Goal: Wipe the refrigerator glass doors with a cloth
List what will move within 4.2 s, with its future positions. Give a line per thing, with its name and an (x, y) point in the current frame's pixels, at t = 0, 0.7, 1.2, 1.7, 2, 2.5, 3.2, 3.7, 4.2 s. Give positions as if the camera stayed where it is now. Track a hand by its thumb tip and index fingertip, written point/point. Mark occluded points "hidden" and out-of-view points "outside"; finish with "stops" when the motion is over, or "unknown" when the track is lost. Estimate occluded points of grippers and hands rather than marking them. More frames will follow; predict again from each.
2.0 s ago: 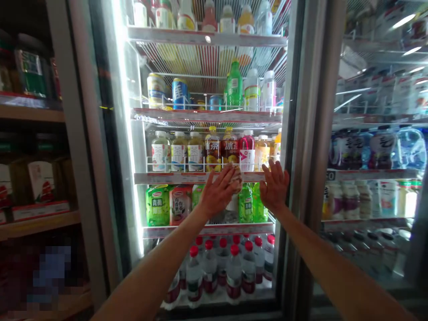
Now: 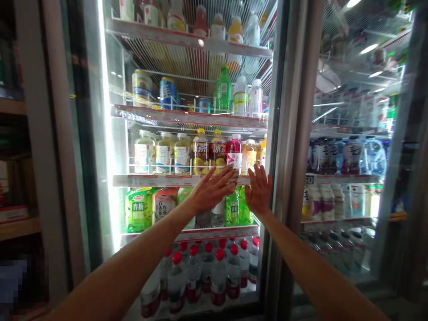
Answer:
beige and brown patterned cloth: (226, 178) (178, 164) (203, 177) (199, 189) (127, 174) (159, 179) (124, 170) (130, 158) (164, 160)
left hand: (223, 188)/(234, 182) (184, 178)/(187, 166) (202, 190)/(210, 181) (199, 200)/(206, 190) (146, 181)/(134, 166) (167, 191)/(169, 178) (144, 174)/(128, 162) (149, 167)/(139, 153) (176, 171)/(172, 156)

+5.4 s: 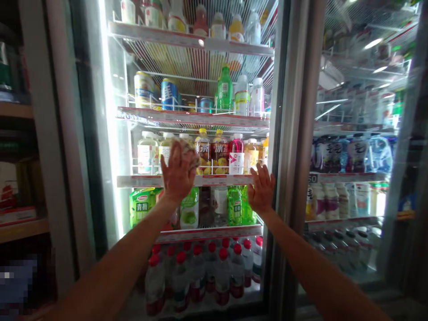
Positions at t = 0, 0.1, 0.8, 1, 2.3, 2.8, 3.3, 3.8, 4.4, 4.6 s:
beige and brown patterned cloth: (185, 157) (217, 171) (212, 170) (190, 155) (208, 174) (254, 158) (268, 168) (268, 186) (260, 200) (221, 210)
left hand: (195, 169)/(194, 154) (217, 188)/(225, 177) (212, 183)/(217, 172) (198, 168)/(197, 153) (206, 191)/(202, 166) (172, 176)/(163, 158) stops
right hand: (249, 184)/(252, 168) (250, 184)/(252, 168) (250, 184)/(251, 167) (249, 184)/(252, 168) (206, 183)/(203, 165) (253, 158)/(264, 139) (265, 168)/(271, 151) (266, 186)/(273, 170) (257, 198)/(263, 183) (224, 210)/(221, 196)

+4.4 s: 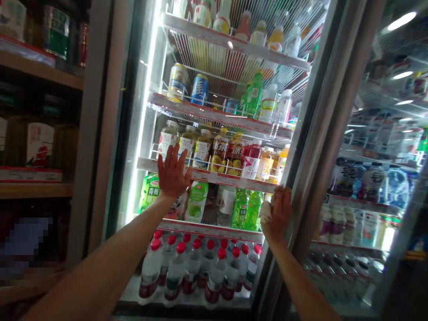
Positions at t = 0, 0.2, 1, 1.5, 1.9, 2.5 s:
beige and brown patterned cloth: (272, 208) (233, 209) (272, 223) (248, 233) (219, 236) (223, 230)
left hand: (191, 168)/(187, 150) (191, 168)/(187, 150) (191, 169)/(187, 151) (191, 169)/(187, 151) (190, 172)/(186, 154) (188, 181)/(187, 163)
right hand: (268, 206)/(279, 192) (235, 210)/(235, 196) (267, 222)/(276, 207) (250, 228)/(253, 215) (223, 234)/(218, 219) (232, 227)/(225, 214)

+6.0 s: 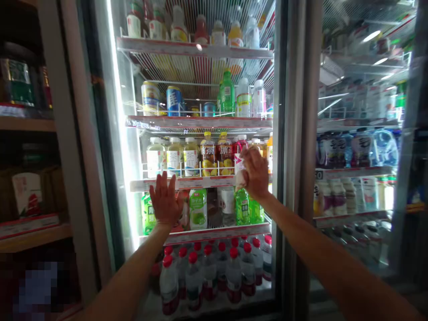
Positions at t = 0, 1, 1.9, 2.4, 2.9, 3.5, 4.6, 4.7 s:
beige and brown patterned cloth: (245, 167) (254, 168) (273, 169) (269, 173) (270, 173) (269, 194) (264, 195) (258, 219)
right hand: (244, 171)/(243, 155) (252, 175)/(252, 158) (267, 171)/(270, 155) (263, 178)/(266, 162) (264, 180)/(268, 164) (269, 194)/(271, 180) (264, 196)/(267, 182) (259, 213)/(259, 200)

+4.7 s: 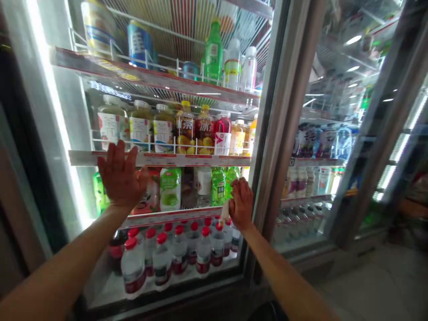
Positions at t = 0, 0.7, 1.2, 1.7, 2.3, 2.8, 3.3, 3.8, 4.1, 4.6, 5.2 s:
beige and brown patterned cloth: (231, 202) (240, 195) (226, 192) (202, 175) (217, 136) (211, 140) (208, 134) (165, 122) (170, 124) (178, 127) (176, 146)
left hand: (147, 170)/(135, 148) (148, 171)/(135, 147) (147, 169)/(136, 149) (146, 170)/(136, 148) (145, 170)/(136, 149) (145, 170)/(134, 149) (211, 153)/(214, 132) (179, 129)/(181, 114) unknown
right hand: (233, 196)/(235, 182) (240, 194)/(240, 180) (229, 190)/(224, 177) (208, 176)/(196, 164) (220, 138)/(216, 120) (213, 141)/(206, 124) (219, 136)/(225, 111) (218, 137)/(219, 121) (216, 138)/(217, 121) (219, 141)/(220, 124) (220, 146)/(221, 126)

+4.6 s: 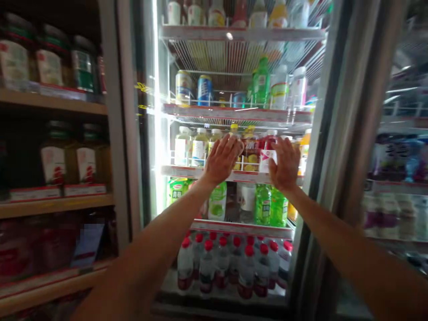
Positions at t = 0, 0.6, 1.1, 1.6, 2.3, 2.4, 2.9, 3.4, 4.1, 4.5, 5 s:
beige and brown patterned cloth: (232, 147) (229, 162) (237, 178) (225, 167) (236, 184) (211, 175) (236, 191) (209, 186) (236, 222) (192, 197) (177, 177)
left hand: (231, 156)/(235, 142) (226, 172)/(233, 160) (234, 182)/(241, 168) (231, 176)/(232, 161) (236, 190)/(243, 178) (216, 185)/(220, 173) (233, 198)/(242, 188) (214, 194)/(217, 182) (233, 229)/(245, 224) (197, 206)/(197, 192) (192, 183)/(186, 170)
right hand: (269, 159)/(270, 143) (270, 164)/(271, 144) (269, 168)/(268, 152) (269, 168)/(269, 150) (270, 168)/(268, 151) (271, 167)/(268, 151) (271, 171)/(269, 153) (271, 172)/(271, 155) (271, 176)/(272, 159) stops

